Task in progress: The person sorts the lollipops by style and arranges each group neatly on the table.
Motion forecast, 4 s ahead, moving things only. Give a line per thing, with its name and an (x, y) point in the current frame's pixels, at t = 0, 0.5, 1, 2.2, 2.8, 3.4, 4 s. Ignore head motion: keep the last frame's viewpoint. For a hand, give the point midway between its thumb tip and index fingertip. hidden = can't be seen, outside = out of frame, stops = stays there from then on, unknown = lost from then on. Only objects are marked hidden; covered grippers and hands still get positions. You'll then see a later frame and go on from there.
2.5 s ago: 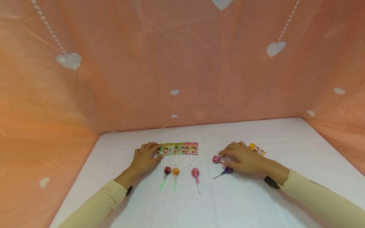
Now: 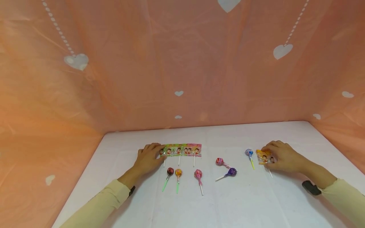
flat lollipop in orange wrapper: (265, 158) (265, 158) (264, 159) (260, 158) (261, 154) (253, 151) (246, 149)
right hand: (261, 159) (263, 159) (264, 160) (257, 160) (259, 156) (251, 152) (244, 150)

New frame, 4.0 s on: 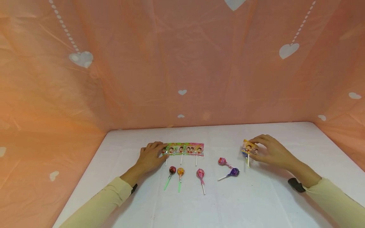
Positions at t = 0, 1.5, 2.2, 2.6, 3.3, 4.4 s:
flat lollipop in orange wrapper: (249, 149) (227, 141) (224, 145) (223, 144) (216, 140) (212, 142)
right hand: (247, 150) (225, 141) (223, 147) (221, 145) (214, 141) (211, 144)

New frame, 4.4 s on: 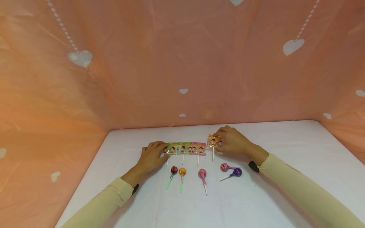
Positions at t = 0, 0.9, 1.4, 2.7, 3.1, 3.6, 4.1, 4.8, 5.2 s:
flat lollipop in orange wrapper: (214, 142) (217, 148) (214, 149) stops
left hand: (167, 149) (167, 150) (167, 149) (167, 150) (168, 149) (167, 149) (169, 156) (172, 171) (172, 173)
right hand: (213, 143) (215, 149) (213, 150) (211, 151) (211, 149) (212, 147) (206, 158) (177, 174) (178, 174)

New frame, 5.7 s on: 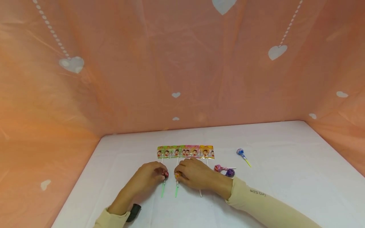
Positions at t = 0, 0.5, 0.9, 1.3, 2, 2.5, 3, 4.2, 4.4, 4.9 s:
dark red lollipop with green stick: (165, 177) (156, 173) stops
round orange lollipop with green stick: (177, 178) (178, 178) (178, 178) (178, 178) (179, 177) (178, 177) (179, 173) (167, 167) (165, 167) (161, 166)
left hand: (163, 175) (154, 171) stops
right hand: (173, 177) (174, 178) (174, 178) (175, 177) (175, 177) (175, 177) (176, 171) (163, 165) (163, 165) (159, 163)

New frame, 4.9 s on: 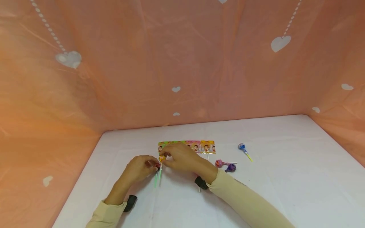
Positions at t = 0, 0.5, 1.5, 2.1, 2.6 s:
round orange lollipop with green stick: (162, 161) (168, 165) (168, 168) stops
right hand: (159, 159) (164, 163) (164, 167) stops

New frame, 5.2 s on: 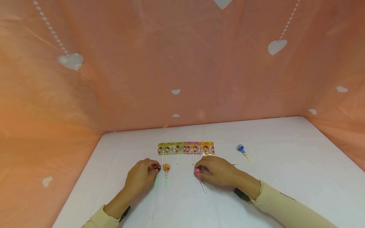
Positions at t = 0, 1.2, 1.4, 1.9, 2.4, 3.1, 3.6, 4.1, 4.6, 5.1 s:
round pink lollipop: (198, 174) (196, 166) (193, 168) (188, 168) (182, 167) (177, 169) stops
right hand: (194, 172) (192, 163) (189, 166) (184, 165) (178, 164) (174, 168) (173, 167) (173, 167) (173, 165) (184, 163)

